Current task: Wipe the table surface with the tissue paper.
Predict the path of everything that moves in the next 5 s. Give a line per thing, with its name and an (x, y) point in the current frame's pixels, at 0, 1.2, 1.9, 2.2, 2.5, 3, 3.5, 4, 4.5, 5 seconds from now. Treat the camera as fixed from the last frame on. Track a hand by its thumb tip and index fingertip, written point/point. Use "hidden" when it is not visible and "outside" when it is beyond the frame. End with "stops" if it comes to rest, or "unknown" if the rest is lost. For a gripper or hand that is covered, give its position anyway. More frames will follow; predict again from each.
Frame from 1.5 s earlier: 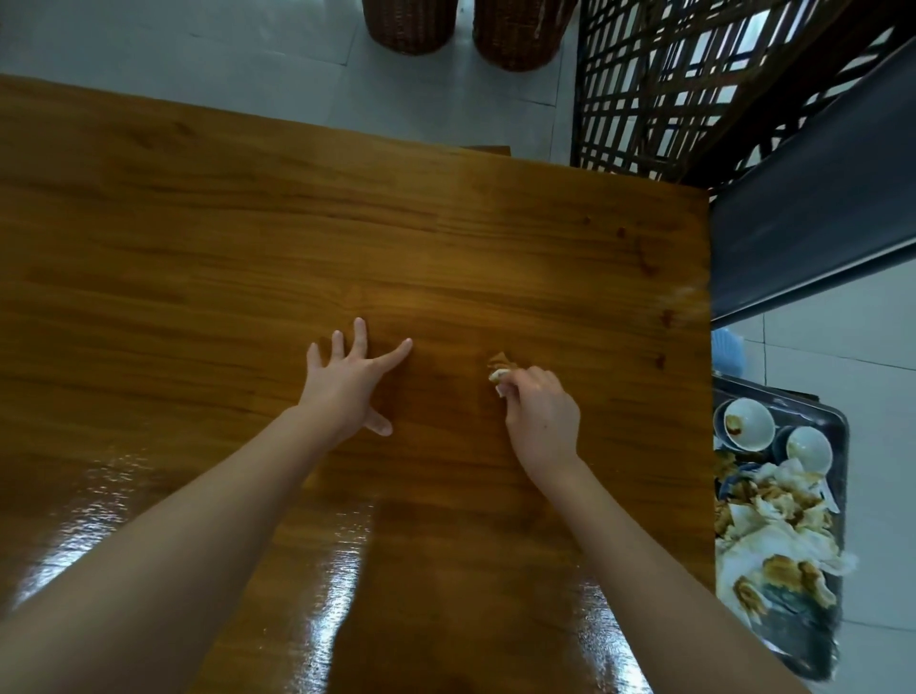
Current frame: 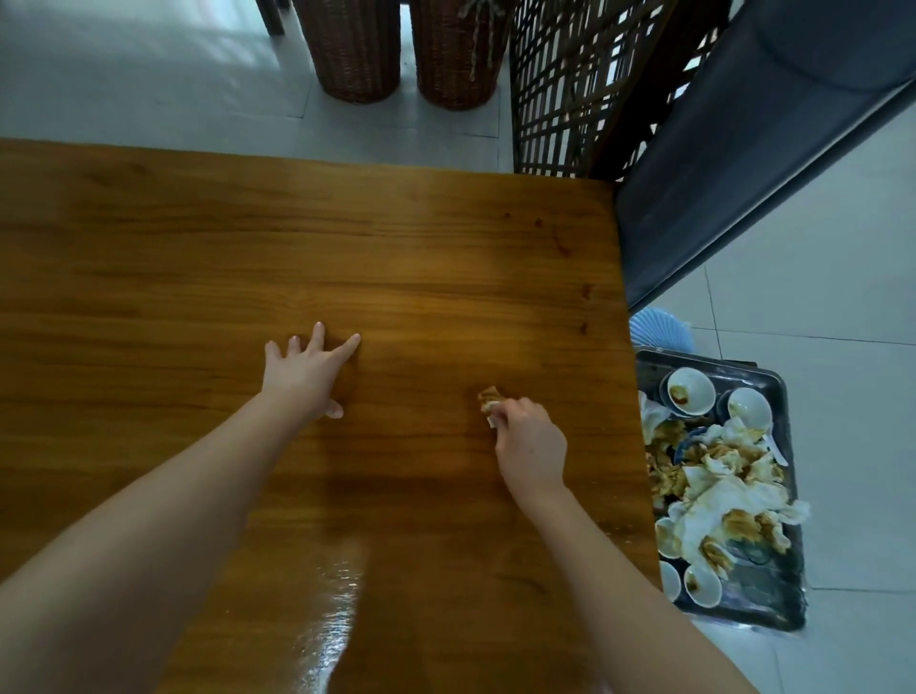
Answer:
small brown-stained crumpled tissue: (491, 405) (742, 565) hidden hidden hidden hidden hidden hidden hidden hidden
left hand: (338, 409)/(354, 328) (564, 503)/(586, 443) (676, 548)/(698, 481) (578, 572)/(601, 495) (301, 591)/(327, 504) outside outside outside outside outside
right hand: (496, 411)/(493, 411) (755, 576)/(738, 567) (852, 638)/(831, 618) (737, 645)/(732, 625) (477, 633)/(490, 599) outside outside outside outside outside

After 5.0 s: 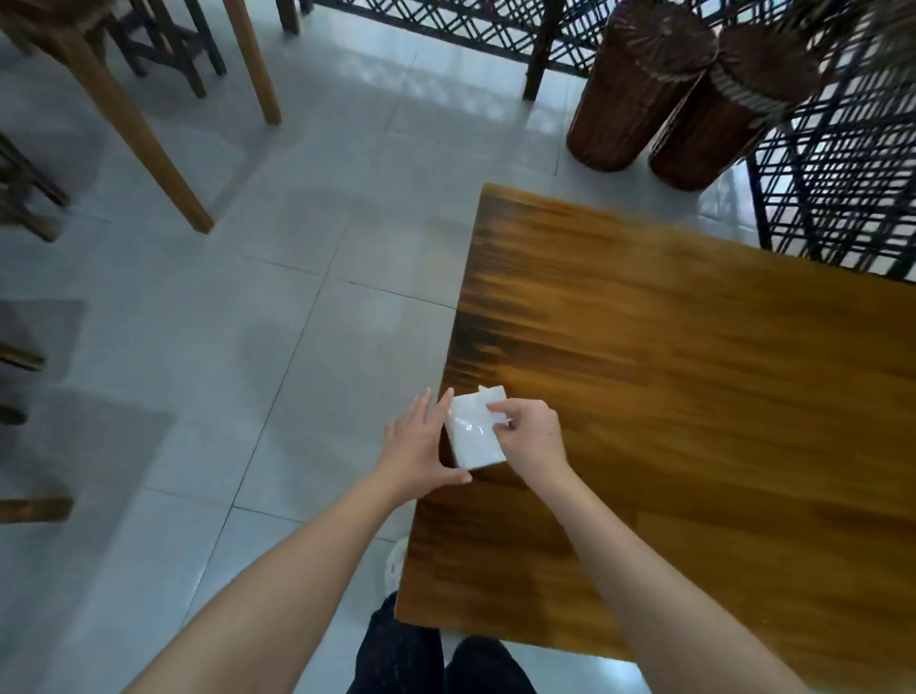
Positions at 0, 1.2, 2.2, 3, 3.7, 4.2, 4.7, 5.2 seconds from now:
white tissue sheet: hidden (576, 424) (840, 606) outside outside outside outside outside
white soft pack of tissues: (477, 429) (487, 427) (546, 457) hidden hidden hidden hidden hidden
left hand: (473, 472)/(448, 388) (485, 454)/(470, 384) (675, 569)/(677, 491) (829, 540)/(832, 475) outside/(911, 476) outside outside outside
right hand: (495, 423)/(491, 403) (629, 433)/(629, 405) (908, 639)/(897, 605) outside outside outside outside outside

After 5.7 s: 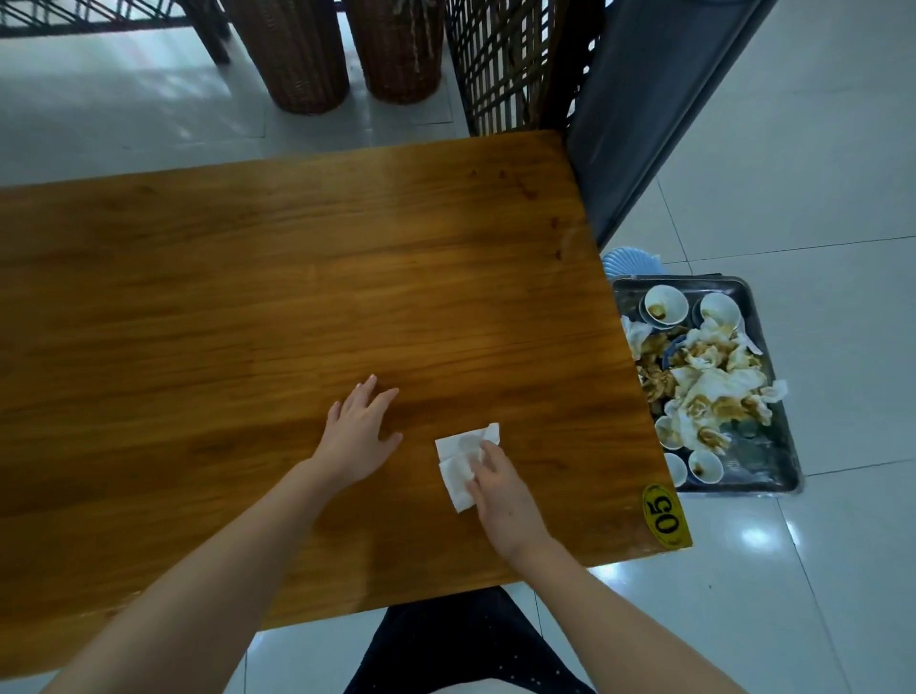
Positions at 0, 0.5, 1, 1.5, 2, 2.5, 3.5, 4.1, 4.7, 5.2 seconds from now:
white tissue sheet: (464, 462) (551, 391) (506, 375) (460, 369) (575, 297) (470, 307) (403, 312) (399, 298) (438, 193) (356, 188)
left hand: (399, 428)/(393, 380) (391, 413)/(384, 365) (393, 389)/(387, 319) (393, 373)/(386, 301) (390, 357)/(384, 287) (372, 338)/(370, 270) (345, 339)/(333, 278) (310, 313)/(297, 256) (273, 315)/(256, 256) (269, 309)/(256, 255)
right hand: (475, 475)/(469, 449) (564, 398)/(555, 395) (517, 384)/(505, 379) (464, 371)/(460, 361) (580, 304)/(579, 302) (476, 308)/(472, 307) (412, 318)/(400, 315) (409, 298)/(400, 306) (443, 194)/(446, 192) (361, 193)/(360, 186)

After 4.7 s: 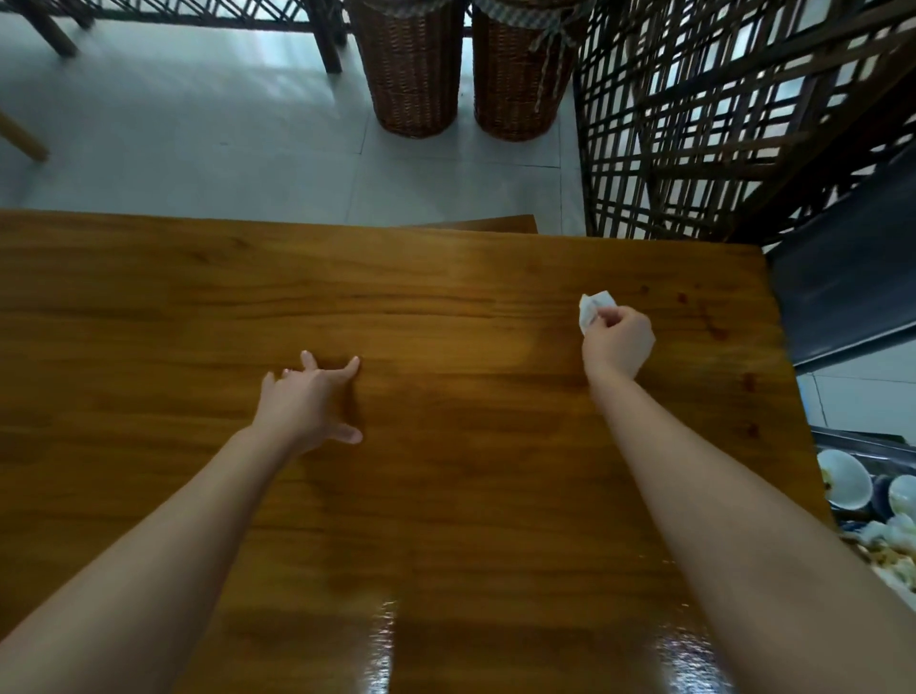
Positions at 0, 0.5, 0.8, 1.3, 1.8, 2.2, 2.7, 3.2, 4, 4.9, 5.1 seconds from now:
white tissue sheet: (594, 310) (490, 286) (423, 294) (430, 273) (565, 256) (431, 253) (614, 286) (639, 384) (688, 590) (741, 521) (748, 439)
left hand: (360, 438)/(352, 352) (357, 427)/(352, 350) (388, 403)/(378, 326) (385, 404)/(376, 325) (385, 404)/(377, 325) (386, 402)/(379, 324) (383, 403)/(378, 326) (430, 421)/(447, 360) (579, 479)/(595, 415) (606, 425)/(620, 349) (610, 417)/(620, 342)
right hand: (602, 316)/(603, 310) (496, 295)/(494, 283) (435, 303)/(425, 291) (438, 285)/(432, 280) (562, 264)/(567, 255) (440, 268)/(435, 253) (612, 298)/(615, 287) (645, 395)/(643, 380) (693, 609)/(685, 583) (749, 533)/(739, 518) (762, 450)/(751, 438)

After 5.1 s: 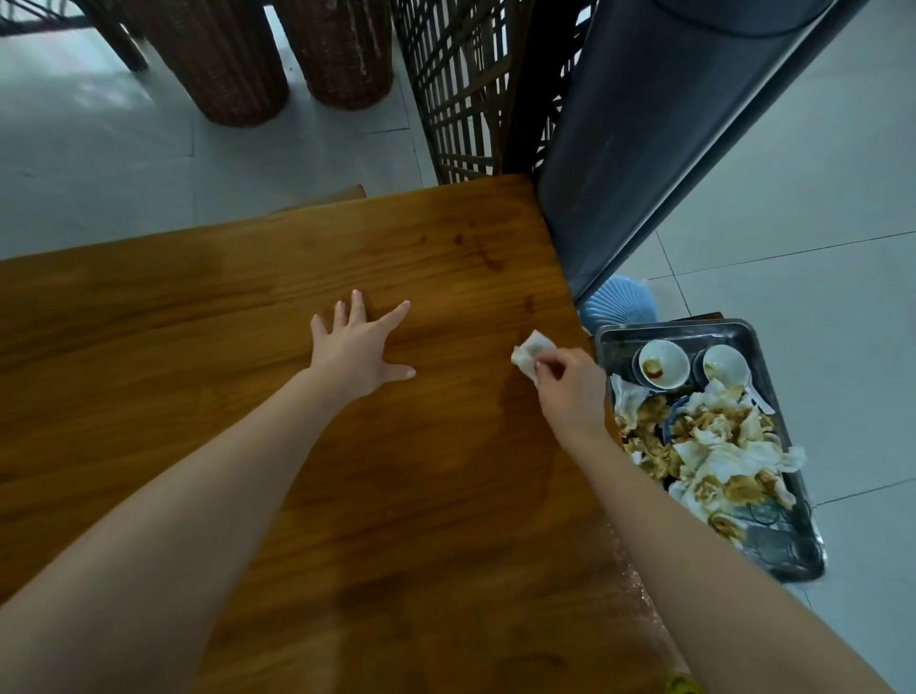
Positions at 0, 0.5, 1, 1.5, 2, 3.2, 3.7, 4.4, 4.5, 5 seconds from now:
white tissue sheet: (532, 355) (529, 352) (517, 275) (512, 300) (460, 240) (457, 235) (377, 239) (356, 236) (356, 236) (464, 211)
left hand: (411, 369)/(405, 295) (422, 354)/(418, 277) (419, 354)/(417, 276) (362, 369)/(354, 281) (350, 375)/(348, 289) stops
right hand: (543, 361)/(536, 353) (528, 367)/(526, 361) (522, 275)/(521, 279) (523, 304)/(515, 297) (470, 240)/(465, 237) (466, 238)/(463, 230) (381, 239)/(379, 232) (361, 240)/(360, 224) (362, 243)/(359, 224) (468, 215)/(470, 207)

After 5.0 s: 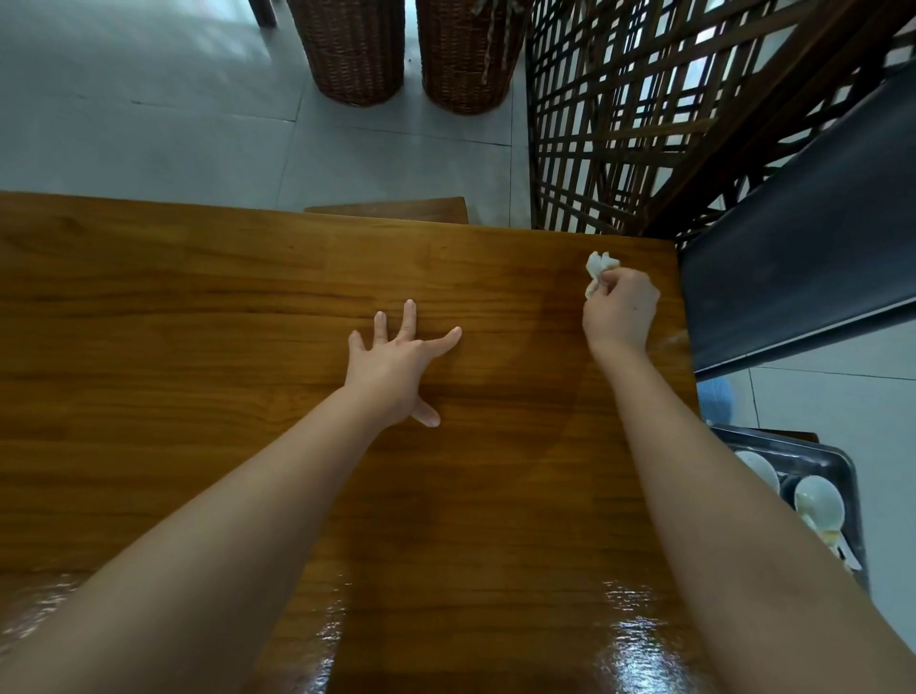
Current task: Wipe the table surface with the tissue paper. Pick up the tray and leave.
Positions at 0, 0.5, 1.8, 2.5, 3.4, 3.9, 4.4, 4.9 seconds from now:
white tissue sheet: (600, 270) (566, 393) outside outside hidden hidden hidden hidden
left hand: (431, 418)/(454, 320) (434, 418)/(457, 321) (525, 650)/(534, 555) outside/(799, 680) outside/(900, 658) outside outside outside
right hand: (605, 278)/(606, 267) (573, 406)/(569, 387) outside outside outside outside outside outside

